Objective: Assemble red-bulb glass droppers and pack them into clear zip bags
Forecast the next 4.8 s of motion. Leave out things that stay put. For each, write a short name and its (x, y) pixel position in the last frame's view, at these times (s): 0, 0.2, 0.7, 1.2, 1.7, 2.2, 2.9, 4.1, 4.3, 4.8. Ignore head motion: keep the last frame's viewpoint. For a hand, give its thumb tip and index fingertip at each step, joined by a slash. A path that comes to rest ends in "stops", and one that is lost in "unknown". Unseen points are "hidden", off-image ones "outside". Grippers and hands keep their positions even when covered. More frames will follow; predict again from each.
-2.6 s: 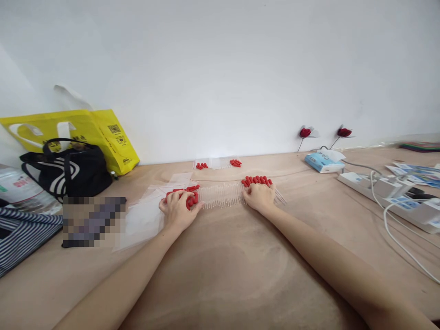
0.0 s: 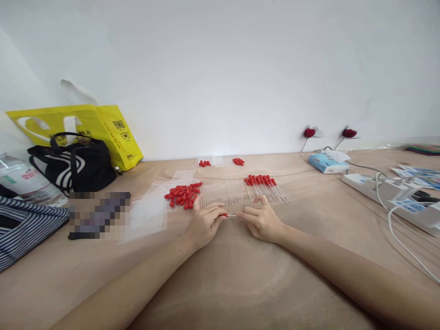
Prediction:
red rubber bulb: (223, 215) (225, 217) (225, 217) (226, 217) (225, 216) (224, 217) (247, 182) stops
clear glass dropper tube: (235, 216) (236, 217) (235, 216) (236, 216) (235, 216) (235, 217) hidden hidden (252, 191) (252, 191)
red rubber bulb: hidden hidden hidden hidden hidden hidden hidden (208, 201) (223, 219) (223, 214)
clear glass dropper tube: hidden hidden hidden hidden hidden hidden hidden (239, 195) (241, 208) (239, 212)
left hand: (225, 215)/(227, 217) (227, 216)/(229, 220) (229, 217)/(230, 215) (229, 216)/(232, 217) (227, 216)/(228, 219) (225, 217)/(226, 220) (209, 205)/(209, 197) (208, 203)/(206, 204) (222, 218)/(222, 218) (224, 215)/(226, 216)
right hand: (245, 217)/(239, 219) (246, 217)/(240, 220) (240, 218)/(239, 218) (241, 217)/(239, 218) (238, 217)/(237, 217) (241, 218)/(237, 217) (252, 187)/(253, 189) (247, 198)/(244, 198) (251, 212)/(242, 209) (247, 215)/(243, 216)

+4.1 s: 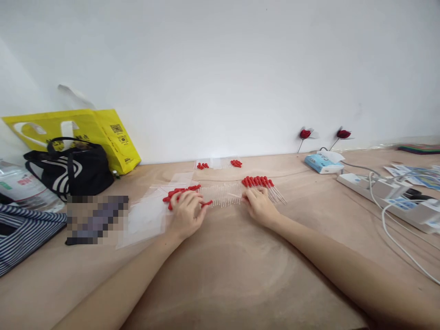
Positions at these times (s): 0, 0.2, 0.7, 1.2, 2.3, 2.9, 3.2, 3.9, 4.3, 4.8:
red rubber bulb: (207, 204) (221, 221) (221, 216) (221, 212) (223, 220) (222, 221) (222, 220) (240, 184) stops
clear glass dropper tube: (238, 197) (239, 210) (238, 214) (235, 214) (233, 220) (232, 219) (232, 219) (247, 191) hidden hidden
left hand: (207, 206)/(205, 207) (221, 221)/(221, 220) (223, 217)/(225, 218) (223, 214)/(225, 212) (225, 221)/(227, 223) (225, 222)/(225, 223) (226, 222)/(226, 224) (214, 209)/(213, 200) (198, 204)/(193, 199) (194, 204)/(188, 207)
right hand: (245, 199)/(243, 200) (250, 213)/(240, 210) (245, 216)/(241, 217) (243, 218)/(238, 218) (241, 220)/(235, 223) (238, 220)/(234, 222) (238, 220)/(234, 223) (247, 194)/(245, 190) (245, 188)/(245, 188) (245, 190)/(245, 192)

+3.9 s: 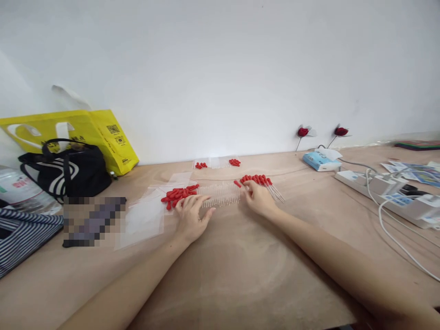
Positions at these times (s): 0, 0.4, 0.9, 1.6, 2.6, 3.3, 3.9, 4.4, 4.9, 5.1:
red rubber bulb: hidden hidden hidden (217, 220) (220, 211) (220, 220) (222, 222) (219, 217) (240, 182) (238, 181)
clear glass dropper tube: hidden hidden hidden (237, 210) (233, 210) (232, 220) (231, 221) (229, 217) hidden hidden
left hand: (212, 208)/(211, 199) (197, 204)/(192, 199) (193, 204)/(187, 207) (219, 220)/(218, 220) (220, 214)/(226, 210) (222, 218)/(227, 221) (226, 221)/(228, 224) (220, 216)/(224, 215) (199, 209)/(195, 201) (193, 210)/(188, 209)
right hand: (245, 193)/(243, 189) (243, 187)/(244, 187) (243, 189)/(244, 191) (246, 209)/(248, 212) (239, 212)/(237, 214) (239, 220)/(235, 222) (237, 220)/(233, 223) (236, 220)/(230, 218) (246, 191)/(245, 189) (243, 190)/(243, 189)

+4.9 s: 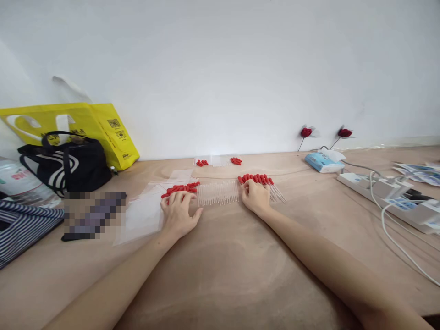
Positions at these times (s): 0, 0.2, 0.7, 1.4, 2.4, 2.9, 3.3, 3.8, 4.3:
clear glass dropper tube: hidden hidden hidden hidden (232, 212) (231, 215) (230, 216) (230, 219) (229, 220)
left hand: (199, 207)/(196, 198) (193, 208)/(188, 206) (184, 205)/(183, 206) (219, 221)/(221, 217) (220, 215)/(225, 212) (220, 214)/(224, 215) (222, 218)/(226, 219) (224, 221)/(227, 222) (222, 221)/(223, 216)
right hand: (247, 190)/(246, 188) (244, 189)/(243, 188) (239, 188)/(242, 190) (239, 190)/(240, 189) (243, 216)/(233, 214) (241, 221)/(229, 216) (244, 218)/(231, 217) (240, 218)/(231, 221) (234, 221)/(231, 219)

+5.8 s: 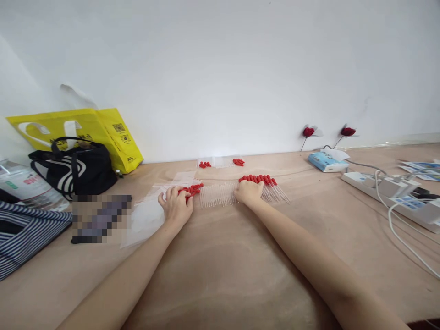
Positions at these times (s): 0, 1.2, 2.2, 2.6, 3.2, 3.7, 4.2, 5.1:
red rubber bulb: hidden (224, 214) (225, 222) (226, 224) (221, 221) (222, 206) (238, 183) (238, 182)
clear glass dropper tube: hidden (237, 214) (236, 221) (234, 222) (234, 220) (236, 210) hidden hidden
left hand: (190, 197)/(190, 198) (224, 215)/(227, 216) (228, 222)/(230, 225) (230, 224)/(231, 227) (225, 221)/(225, 222) (220, 213)/(220, 204) (191, 202)/(185, 199) (220, 221)/(218, 221)
right hand: (239, 189)/(242, 192) (245, 217)/(240, 216) (245, 220)/(239, 223) (240, 221)/(235, 224) (241, 221)/(241, 221) (242, 211)/(242, 213) (241, 189)/(241, 190) (239, 191)/(241, 193)

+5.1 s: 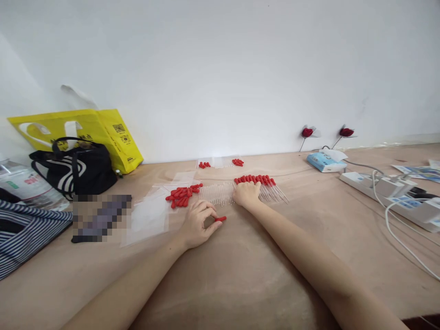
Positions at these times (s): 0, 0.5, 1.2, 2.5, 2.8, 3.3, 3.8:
red rubber bulb: (220, 219) (222, 219) (221, 211) (223, 219) (224, 220) (221, 218) (237, 182)
clear glass dropper tube: hidden (241, 204) (232, 213) (233, 218) (233, 219) (232, 218) (242, 188)
left hand: (219, 221)/(217, 220) (223, 221)/(226, 219) (220, 214)/(224, 213) (226, 218)/(227, 222) (227, 220)/(228, 223) (222, 218)/(225, 220) (212, 213)/(212, 203)
right hand: (238, 191)/(240, 193) (250, 206)/(243, 205) (242, 220)/(236, 219) (246, 218)/(239, 222) (239, 218)/(236, 222) (237, 221)/(234, 219) (243, 190)/(243, 188)

